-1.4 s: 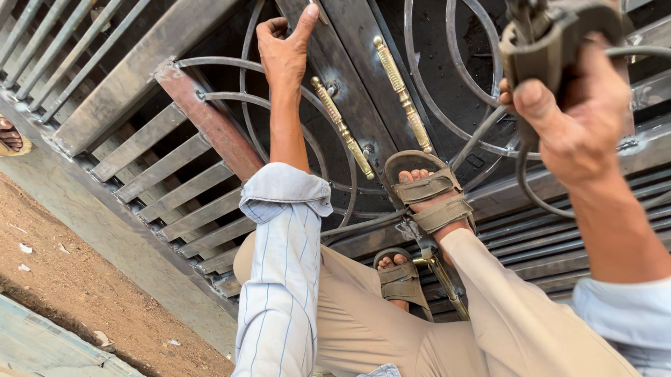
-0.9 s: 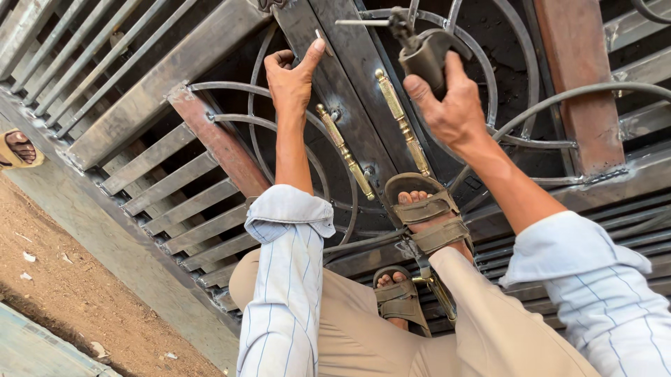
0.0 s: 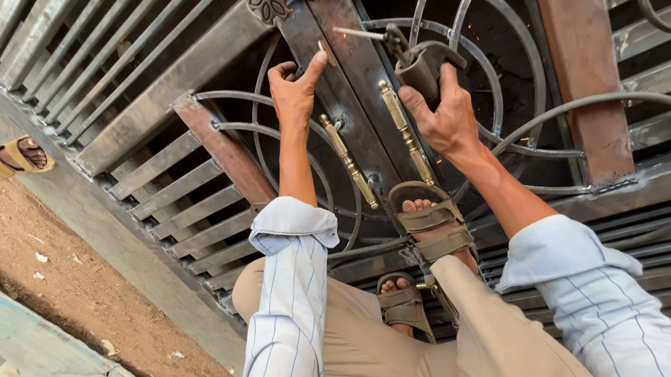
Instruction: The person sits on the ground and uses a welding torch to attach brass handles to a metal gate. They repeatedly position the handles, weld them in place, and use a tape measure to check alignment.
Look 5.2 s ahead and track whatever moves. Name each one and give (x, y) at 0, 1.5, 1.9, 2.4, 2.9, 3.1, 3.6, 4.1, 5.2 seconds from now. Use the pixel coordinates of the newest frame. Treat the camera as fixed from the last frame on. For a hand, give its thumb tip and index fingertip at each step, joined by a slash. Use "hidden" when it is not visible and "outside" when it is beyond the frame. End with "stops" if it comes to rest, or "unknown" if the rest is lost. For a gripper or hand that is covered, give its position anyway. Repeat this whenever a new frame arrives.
welding electrode holder: (425, 75) (408, 63) (407, 61) (408, 65) (438, 58) (434, 59) (414, 66) (412, 68) (434, 66)
right hand: (401, 90)/(426, 79) (386, 80)/(412, 74) (388, 78)/(414, 71) (389, 82)/(410, 79) (428, 62)/(432, 72) (423, 66)/(428, 76) (397, 78)/(412, 83) (395, 80)/(409, 83) (418, 74)/(423, 80)

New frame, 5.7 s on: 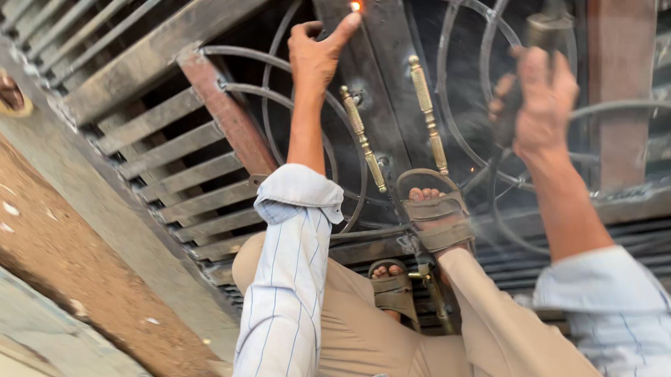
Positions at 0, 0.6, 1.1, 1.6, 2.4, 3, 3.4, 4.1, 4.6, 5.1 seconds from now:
welding electrode holder: (537, 58) (632, 128) (648, 141) outside outside outside outside outside outside outside
left hand: (355, 20)/(315, 24) outside/(355, 10) outside/(358, 9) outside/(325, 1) (263, 94)/(255, 96) (246, 84)/(240, 90) (231, 98)/(222, 95) (269, 85)/(255, 82) (197, 142)/(195, 142) (222, 140)/(216, 140)
right hand: (536, 55)/(517, 56) (627, 127)/(610, 117) (659, 158)/(639, 135) outside (646, 137)/outside (638, 145)/outside outside outside outside outside

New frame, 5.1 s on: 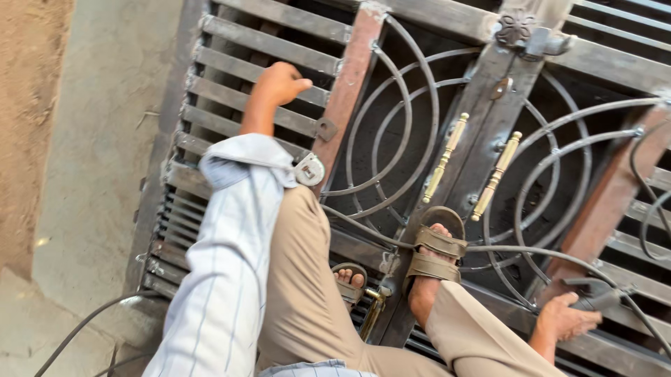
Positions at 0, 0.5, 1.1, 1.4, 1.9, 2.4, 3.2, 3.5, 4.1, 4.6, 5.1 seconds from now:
small metal tab with hole: (325, 130) (326, 135) (368, 100) (479, 192) (584, 99) (543, 72) (512, 75) (516, 70) (555, 85) (523, 78) (521, 76)
left hand: (310, 85)/(297, 82) (333, 129)/(321, 114) (362, 114)/(353, 107) (472, 195)/(464, 187) (368, 114)/(365, 110) (362, 98)/(358, 92) (385, 98)/(380, 91) (391, 99)/(385, 92) (399, 104)/(392, 97) (405, 107)/(400, 99) (414, 113)/(411, 106)
right hand: (575, 294)/(602, 312) (570, 296)/(612, 317) (528, 238)/(546, 230) (477, 211)/(486, 187) (577, 103)/(580, 97) (541, 84)/(545, 76) (531, 83)/(532, 78) (535, 73)/(537, 68) (550, 94)/(548, 85) (522, 88)/(520, 80) (546, 87)/(538, 83)

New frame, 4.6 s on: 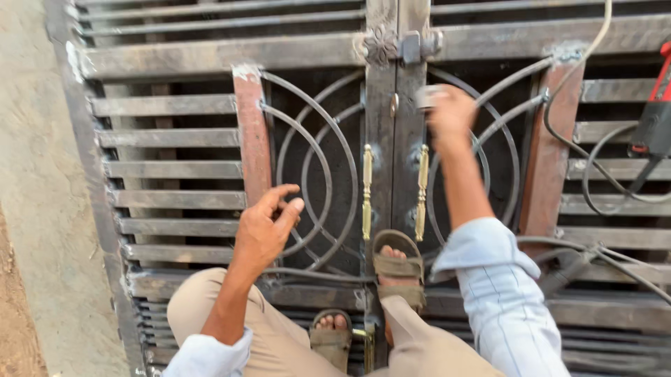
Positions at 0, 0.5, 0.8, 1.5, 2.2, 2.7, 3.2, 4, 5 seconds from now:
small metal tab with hole: (429, 96) (424, 98) (494, 97) (421, 102) (417, 104) (409, 96) (493, 70) (407, 103) (491, 276)
left hand: (296, 202)/(292, 188) (309, 202)/(308, 189) (306, 202)/(304, 189) (321, 203)/(319, 190) (388, 105)/(387, 105) (387, 108)/(389, 103) (371, 111)/(373, 110) (393, 129)/(394, 115) outside/(34, 365)
right hand: (436, 97)/(433, 88) (458, 93)/(449, 91) (477, 99)/(472, 90) (451, 96)/(445, 86) (459, 91)/(458, 80) (424, 90)/(420, 75) (496, 75)/(498, 63) (432, 97)/(429, 88) (501, 276)/(500, 264)

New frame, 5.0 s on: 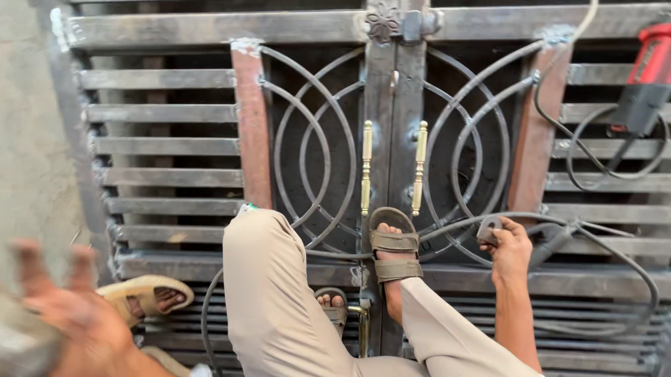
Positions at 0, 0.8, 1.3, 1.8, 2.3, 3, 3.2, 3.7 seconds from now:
small metal tab with hole: (489, 231) (462, 272) (457, 265) (451, 257) stops
wooden-handled hammer: (23, 340) (420, 215) (412, 196) (442, 97) (420, 100) (445, 89) (453, 84) (447, 85)
left hand: (61, 318)/(43, 275) (374, 231)/(370, 255) (387, 146)/(388, 221) (388, 92)/(387, 80) (388, 87)/(386, 77) (386, 77)/(377, 75) (389, 80)/(376, 87) (390, 81)/(383, 89)
right hand: (498, 231)/(497, 220) (465, 274)/(466, 264) (422, 215)/(442, 192) (449, 100)/(428, 118) (433, 100)/(418, 122) (448, 81)/(438, 110) (450, 59)/(445, 90) (440, 75)/(447, 100)

